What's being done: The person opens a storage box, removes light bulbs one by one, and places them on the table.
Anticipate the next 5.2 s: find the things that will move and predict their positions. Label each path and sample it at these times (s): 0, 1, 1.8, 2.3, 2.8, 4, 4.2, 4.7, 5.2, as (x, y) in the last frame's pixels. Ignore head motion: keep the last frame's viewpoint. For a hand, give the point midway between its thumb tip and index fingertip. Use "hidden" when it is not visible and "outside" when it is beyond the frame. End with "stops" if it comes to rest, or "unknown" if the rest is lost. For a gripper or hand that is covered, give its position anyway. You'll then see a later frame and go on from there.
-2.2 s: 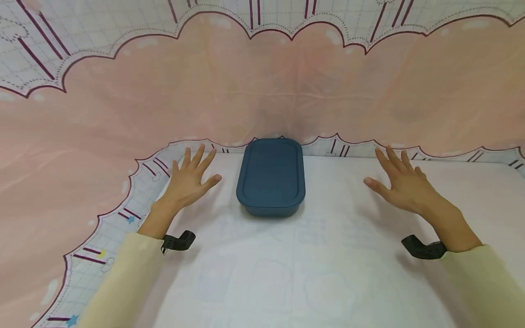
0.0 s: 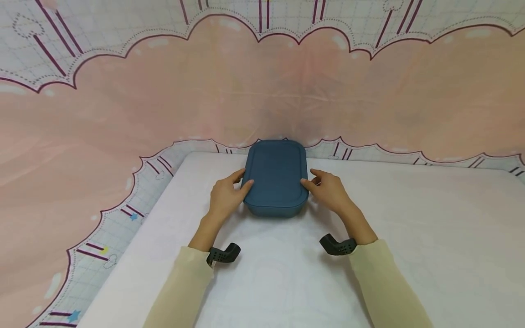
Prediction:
dark blue box lid: (276, 173) (277, 172) (264, 164) (241, 163) (221, 167) (196, 172) (197, 174) (201, 182) (206, 190)
left hand: (243, 175) (244, 174) (228, 164) (205, 163) (185, 168) (158, 172) (161, 175) (166, 181) (173, 188)
right hand: (301, 175) (300, 174) (286, 166) (263, 165) (240, 171) (207, 189) (205, 194) (207, 203) (210, 207)

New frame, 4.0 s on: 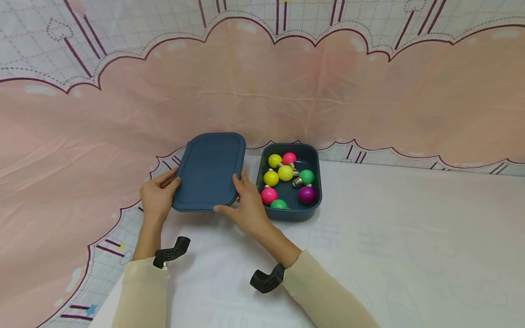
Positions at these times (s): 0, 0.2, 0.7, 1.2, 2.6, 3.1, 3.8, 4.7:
dark blue box lid: (210, 172) (211, 175) (214, 182) (219, 190) stops
left hand: (173, 172) (175, 174) (180, 181) (186, 188) (210, 172) (253, 180) (258, 187) (258, 187)
right hand: (220, 189) (219, 195) (219, 203) (223, 207) (229, 202) (269, 186) (267, 190) (264, 193)

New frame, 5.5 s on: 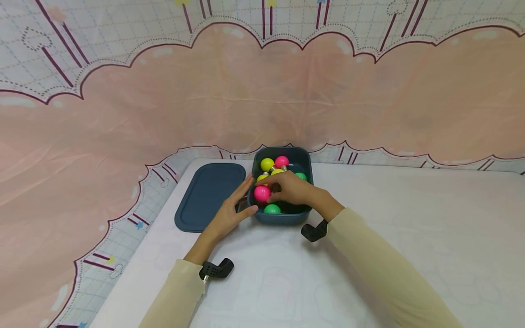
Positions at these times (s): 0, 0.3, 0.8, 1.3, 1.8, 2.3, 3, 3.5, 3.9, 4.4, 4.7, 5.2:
pink light bulb: (262, 193) (266, 181) (288, 169) (305, 164) (327, 163) (337, 169) (338, 174) stops
right hand: (256, 193) (262, 181) (282, 168) (299, 163) (321, 159) (333, 167) (334, 171) (334, 171) (335, 170) (338, 164) (333, 158) (300, 165)

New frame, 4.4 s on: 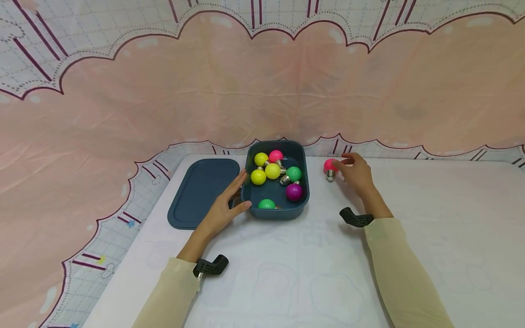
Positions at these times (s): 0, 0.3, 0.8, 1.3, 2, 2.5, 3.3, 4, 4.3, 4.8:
green light bulb: (267, 205) (267, 205) (267, 205) (267, 205) (267, 205) (265, 203) (264, 198) (266, 188) (280, 176) (306, 162)
right hand: (332, 158) (327, 152) (294, 159) (265, 188) (256, 201) (255, 200) (256, 198) (260, 188) (274, 176) (299, 160)

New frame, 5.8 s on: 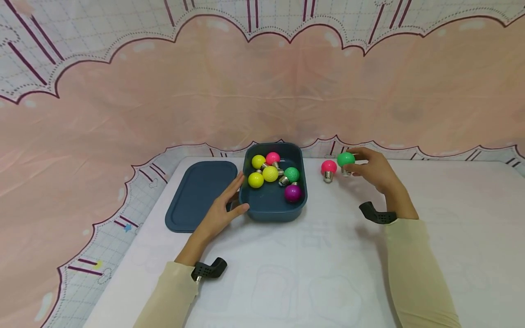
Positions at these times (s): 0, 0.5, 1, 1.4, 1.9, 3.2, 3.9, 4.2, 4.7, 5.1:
right hand: (339, 158) (343, 167) (342, 168) (342, 168) (342, 167) (328, 150) (282, 166) (268, 172) (262, 174) (261, 177)

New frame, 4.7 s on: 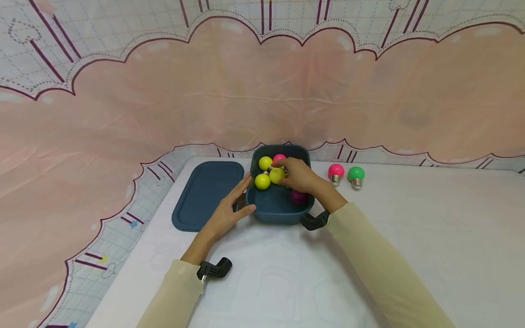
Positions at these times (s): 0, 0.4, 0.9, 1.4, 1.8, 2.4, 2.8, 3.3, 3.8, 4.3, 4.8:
yellow light bulb: (277, 176) (278, 179) (278, 181) (278, 180) (276, 174) (294, 162) (312, 157) (343, 159) (364, 162) (379, 162) (384, 167)
right hand: (269, 175) (269, 178) (269, 183) (269, 182) (268, 175) (284, 161) (303, 155) (334, 157) (354, 158) (368, 156) (374, 159)

